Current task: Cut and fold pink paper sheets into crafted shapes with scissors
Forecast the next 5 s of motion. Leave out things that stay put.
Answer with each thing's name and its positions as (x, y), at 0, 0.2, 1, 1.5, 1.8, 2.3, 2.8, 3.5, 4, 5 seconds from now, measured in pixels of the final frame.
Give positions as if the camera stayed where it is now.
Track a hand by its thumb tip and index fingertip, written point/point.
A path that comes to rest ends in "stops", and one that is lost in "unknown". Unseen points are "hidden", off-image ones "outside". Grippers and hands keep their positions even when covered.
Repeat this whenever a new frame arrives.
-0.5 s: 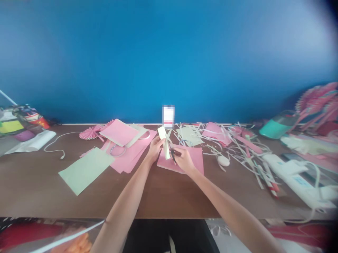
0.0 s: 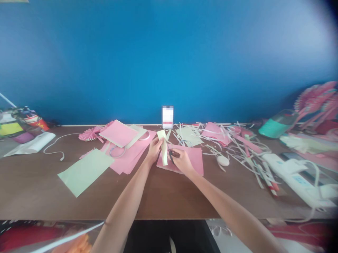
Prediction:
wide pale green paper strip: (164, 146) (165, 148) (166, 150) (162, 150) (147, 141) stops
black scissors: (172, 154) (171, 153) (173, 153) (175, 152) (194, 138) hidden hidden hidden hidden hidden
thin pale green paper strip: hidden hidden hidden hidden (178, 149) (178, 144) (177, 142) (185, 146) (179, 146) (176, 140)
left hand: (164, 139)/(165, 142) (165, 140)/(168, 142) (168, 142)/(169, 145) (162, 139)/(162, 141) (143, 136)/(137, 135) (182, 152)/(178, 151) (174, 148)/(174, 149) (172, 147)/(177, 147) (174, 147)/(174, 148) (166, 144)/(167, 142)
right hand: (170, 156)/(167, 155) (170, 155)/(168, 152) (172, 154)/(168, 149) (171, 151)/(170, 147) (188, 139)/(192, 137) (206, 145)/(210, 140) (205, 145)/(208, 142) (202, 138)/(199, 133) (180, 149)/(180, 149) (186, 140)/(185, 143)

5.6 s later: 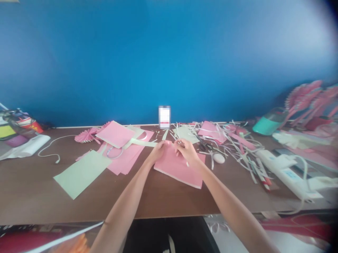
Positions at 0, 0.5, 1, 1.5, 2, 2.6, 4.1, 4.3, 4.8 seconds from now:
thin pale green paper strip: (180, 150) (175, 145) hidden hidden hidden hidden (172, 143) stops
left hand: (167, 143)/(171, 144) (163, 140)/(166, 145) (166, 143)/(167, 147) (167, 144)/(169, 147) (168, 145)/(169, 149) (168, 145)/(170, 148) (165, 141)/(164, 147) stops
right hand: (175, 144)/(175, 144) (174, 146)/(176, 150) (172, 145)/(173, 150) (173, 143)/(173, 148) (171, 144)/(172, 148) (171, 144)/(172, 148) (179, 144)/(180, 147) stops

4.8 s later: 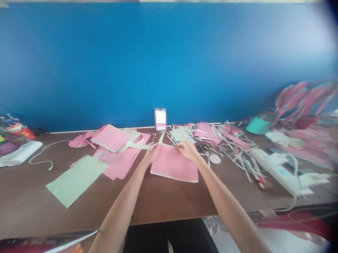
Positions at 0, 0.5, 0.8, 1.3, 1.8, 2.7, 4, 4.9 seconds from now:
pink paper sheet with pale edging: (174, 163) (174, 163) (174, 163) (174, 162) (173, 162) (170, 169) (170, 171) (169, 173)
right hand: (178, 147)/(177, 150) (179, 148)/(179, 151) (181, 148)/(181, 151) (182, 150)/(181, 152) (182, 150)/(183, 153) (175, 149)/(174, 150) stops

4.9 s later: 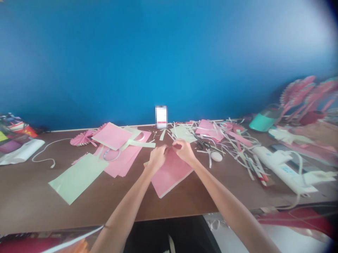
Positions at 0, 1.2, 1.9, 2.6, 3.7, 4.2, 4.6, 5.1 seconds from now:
right hand: (174, 147)/(173, 148) (175, 148)/(172, 141) (177, 148)/(174, 144) (177, 146)/(173, 146) (175, 151)/(169, 143) (176, 148)/(172, 142) (178, 148)/(173, 148) (172, 151)/(170, 151)

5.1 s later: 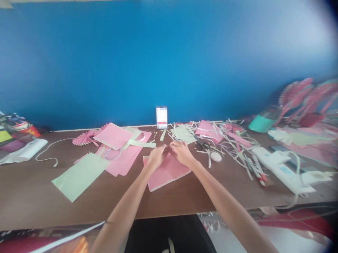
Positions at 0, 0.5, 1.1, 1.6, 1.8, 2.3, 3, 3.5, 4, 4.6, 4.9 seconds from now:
wide pale green paper strip: (143, 144) (143, 144) (143, 144) (143, 144) (143, 144) (143, 144) (143, 144) (143, 145) (152, 139) (153, 150) (154, 152)
left hand: (166, 152)/(170, 149) (166, 151)/(168, 152) (163, 151)/(169, 147) (166, 151)/(170, 145) (167, 151)/(170, 146) (168, 151)/(171, 149) (164, 149)/(167, 150) (137, 144)/(131, 141) (144, 137)/(144, 136) (150, 138)/(150, 140) (155, 140)/(155, 141)
right hand: (172, 150)/(170, 151) (171, 149)/(169, 151) (171, 149)/(168, 149) (171, 150)/(170, 149) (171, 149)/(169, 150) (189, 141)/(187, 134) (176, 150)/(173, 150) (174, 151)/(173, 154) (187, 142)/(183, 140) (200, 145)/(201, 138) (200, 146)/(202, 139)

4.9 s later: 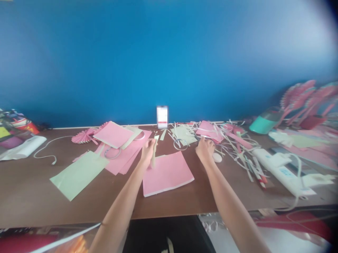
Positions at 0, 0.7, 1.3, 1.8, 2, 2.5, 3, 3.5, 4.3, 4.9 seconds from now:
wide pale green paper strip: (154, 151) (160, 139) (154, 147) (158, 141) (157, 139) stops
black scissors: hidden (181, 142) (177, 144) (176, 145) (177, 146) (178, 149) stops
left hand: (155, 140)/(156, 141) (157, 140)/(152, 133) (156, 142)/(150, 135) (157, 142)/(153, 135) (160, 142)/(150, 132) stops
right hand: (200, 146)/(203, 140) (182, 142)/(183, 135) (175, 145)/(175, 142) (173, 147)/(174, 142) (173, 147)/(173, 144) (174, 154)/(172, 152) stops

